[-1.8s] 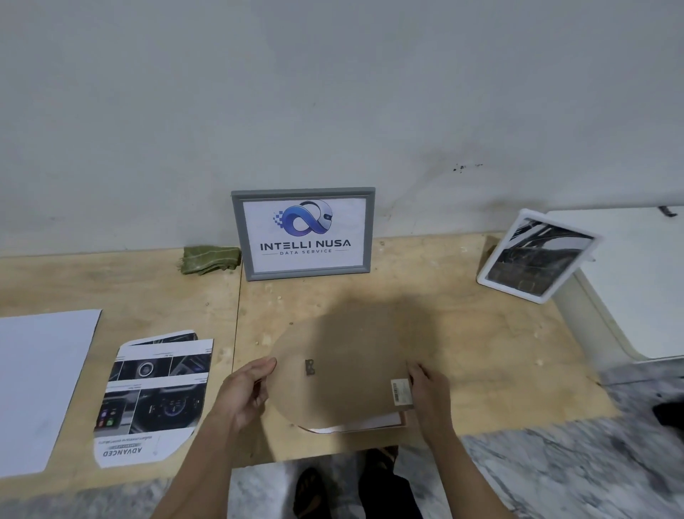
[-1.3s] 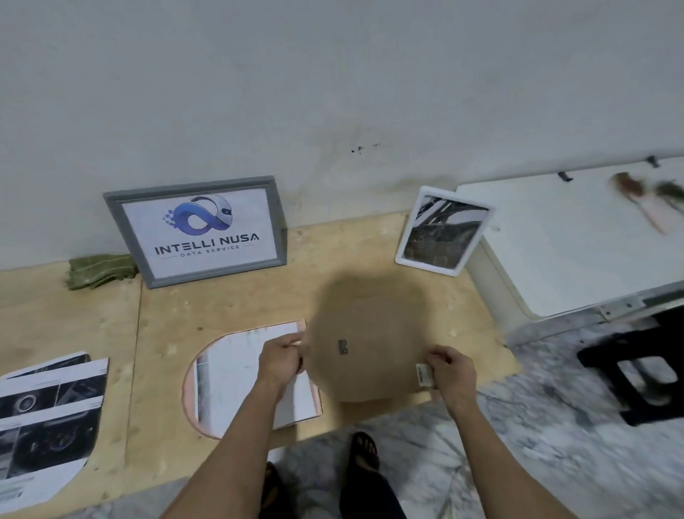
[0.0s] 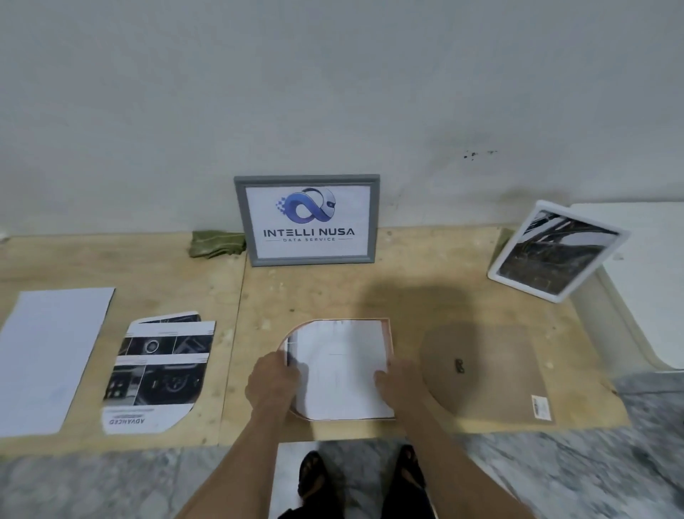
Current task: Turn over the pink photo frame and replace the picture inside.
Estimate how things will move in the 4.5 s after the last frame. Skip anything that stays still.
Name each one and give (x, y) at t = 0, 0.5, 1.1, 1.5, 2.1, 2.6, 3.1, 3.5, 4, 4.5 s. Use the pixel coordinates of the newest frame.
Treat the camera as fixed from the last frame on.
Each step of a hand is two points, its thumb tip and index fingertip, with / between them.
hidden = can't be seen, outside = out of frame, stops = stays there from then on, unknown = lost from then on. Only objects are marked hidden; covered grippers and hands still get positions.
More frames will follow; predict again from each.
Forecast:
dark picture with white back: (338, 369) (343, 366) (310, 330) (130, 330) (43, 355) stops
arched car brochure picture: (158, 375) (158, 375) (158, 375) (158, 375) (158, 375) (158, 375) (155, 376) (137, 361) (316, 328) (351, 362)
left hand: (288, 356)/(288, 368) (295, 365)/(294, 368) (252, 360)/(257, 358) (72, 395)/(77, 394) outside (38, 427)/(36, 434) (120, 434)/(118, 442) (91, 418)/(82, 423) (260, 339)/(257, 335) (293, 353)/(303, 348)
right hand: (381, 370)/(384, 379) (386, 364)/(388, 363) (356, 314)/(356, 316) (163, 296)/(160, 297) (43, 308)/(43, 310) (127, 315)/(132, 309) (170, 336)/(174, 332) (174, 318)/(172, 323) (362, 322)/(362, 322) (403, 369)/(407, 366)

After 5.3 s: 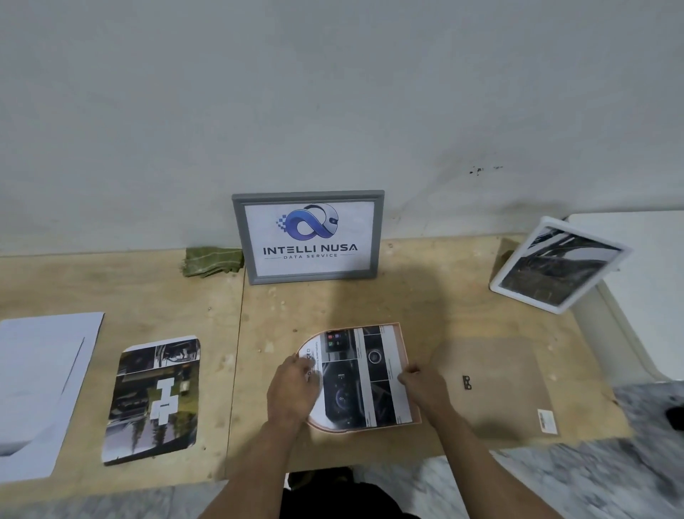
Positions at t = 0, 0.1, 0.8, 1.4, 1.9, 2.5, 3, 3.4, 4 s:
pink arched photo frame: (358, 378) (358, 378) (358, 378) (358, 378) (358, 378) (353, 378) (355, 370) (347, 356) (346, 366)
brown arched backing board: (493, 387) (493, 387) (505, 388) (431, 348) (355, 378) (353, 381) (356, 372) (347, 361) (343, 375)
arched car brochure picture: (357, 378) (356, 377) (366, 403) (366, 403) (366, 403) hidden hidden hidden hidden
left hand: (314, 368)/(312, 361) (320, 369)/(323, 367) (448, 379)/(440, 379) (362, 362)/(375, 361) (292, 390)/(296, 379) (292, 395)/(298, 389) (307, 389)/(306, 383) (307, 384)/(305, 379) (297, 367)/(297, 366)
right hand: (402, 378)/(400, 380) (401, 380)/(399, 380) (555, 402)/(559, 397) (489, 367)/(483, 359) (418, 399)/(409, 385) (418, 392)/(412, 377) (409, 383)/(406, 380) (381, 398)/(391, 374) (389, 361)/(385, 354)

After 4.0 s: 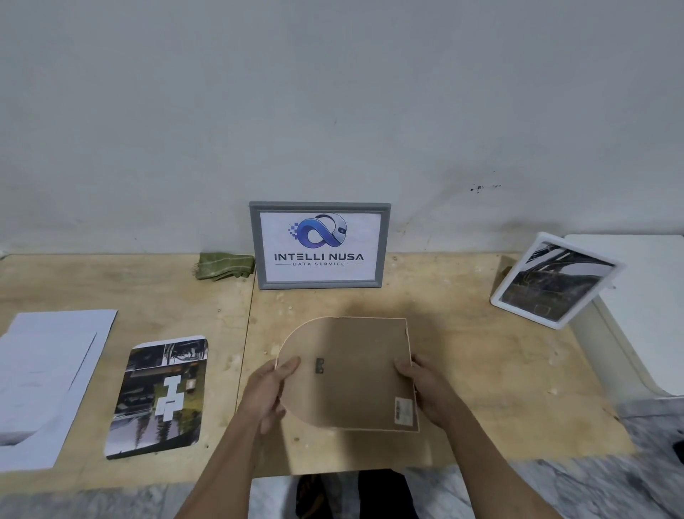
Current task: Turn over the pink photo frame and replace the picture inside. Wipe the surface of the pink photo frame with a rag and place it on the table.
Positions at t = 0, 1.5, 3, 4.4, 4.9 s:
green rag: (224, 266) hidden (180, 243) outside outside
pink arched photo frame: (348, 373) (175, 381) (126, 341) outside outside
arched car brochure picture: hidden (156, 399) (110, 334) outside outside
left hand: (303, 365)/(303, 365) (87, 404)/(109, 383) (63, 353)/(77, 346) outside outside
right hand: (393, 362)/(388, 356) (247, 331)/(241, 368) (176, 240)/(180, 246) outside outside

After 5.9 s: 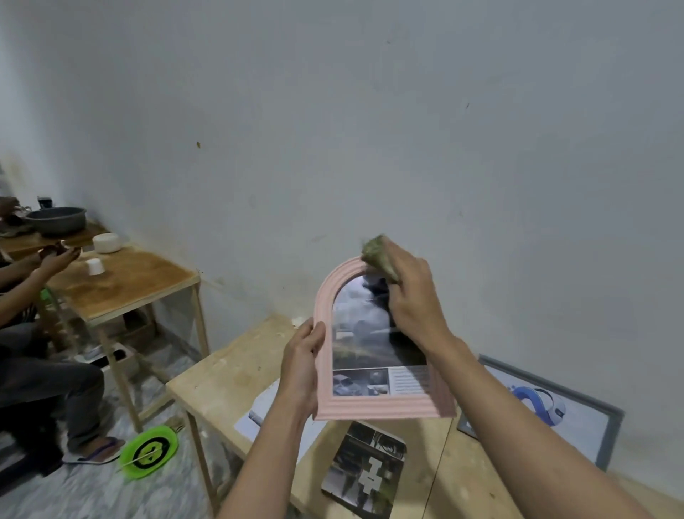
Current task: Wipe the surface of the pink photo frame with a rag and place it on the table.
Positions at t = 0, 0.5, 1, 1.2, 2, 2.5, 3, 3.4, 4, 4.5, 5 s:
green rag: (377, 257) (312, 383) (361, 271) (343, 281) (322, 384) (304, 329) (320, 264) (348, 233) (306, 376) (309, 332) (305, 293)
pink arched photo frame: (379, 340) (352, 321) (348, 328) (359, 315) (332, 315) (331, 294) (351, 316) (348, 310) (349, 295) (353, 284) (368, 299)
arched car brochure picture: (374, 336) (351, 313) (346, 325) (353, 315) (331, 311) (331, 287) (344, 316) (345, 308) (348, 294) (352, 279) (367, 292)
left hand: (323, 324)/(335, 318) (299, 312)/(311, 309) (297, 310)/(307, 309) (309, 300)/(318, 296) (280, 304)/(290, 298) (266, 280)/(284, 279) (296, 289)/(313, 294) (292, 284)/(305, 298) (295, 276)/(304, 289) (291, 261)/(308, 270) (300, 260)/(326, 279)
right hand: (396, 278)/(379, 246) (320, 387)/(292, 364) (394, 293)/(366, 249) (369, 297)/(335, 262) (351, 380)/(310, 359) (326, 341)/(290, 310) (354, 292)/(315, 250) (372, 257)/(355, 220) (326, 382)/(295, 345) (338, 337)/(297, 309) (334, 315)/(293, 285)

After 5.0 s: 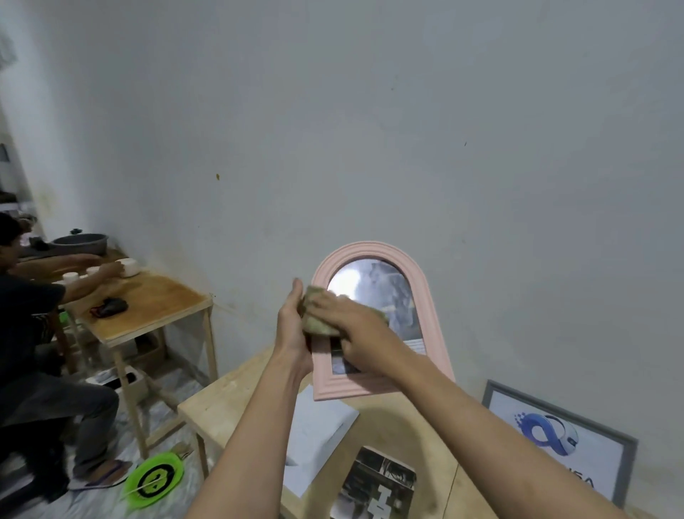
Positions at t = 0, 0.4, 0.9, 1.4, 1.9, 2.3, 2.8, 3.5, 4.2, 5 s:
green rag: (318, 314) (340, 387) (341, 391) (378, 353) (359, 410) (399, 414) (436, 399) (422, 419) (453, 415) (507, 410)
pink arched photo frame: (376, 320) (346, 327) (342, 324) (349, 332) (367, 361) (364, 378) (373, 397) (387, 411) (434, 400) outside
arched car brochure picture: (375, 314) (345, 321) (342, 321) (348, 328) (367, 356) (363, 375) (371, 395) (386, 408) (433, 396) outside
left hand: (314, 284)/(337, 301) (300, 299)/(305, 309) (298, 300)/(305, 308) (308, 309)/(314, 312) (330, 347)/(335, 354) (331, 365)/(335, 370) (343, 381)/(347, 384) (358, 390)/(360, 395) (397, 372)/(402, 383) (673, 488)/(671, 484)
right hand: (345, 335)/(308, 306) (357, 374)/(319, 374) (355, 389)/(324, 375) (391, 362)/(370, 343) (377, 401)/(355, 380) (409, 402)/(388, 394) (442, 393)/(432, 378) (423, 412)/(425, 404) (474, 402)/(467, 398) outside

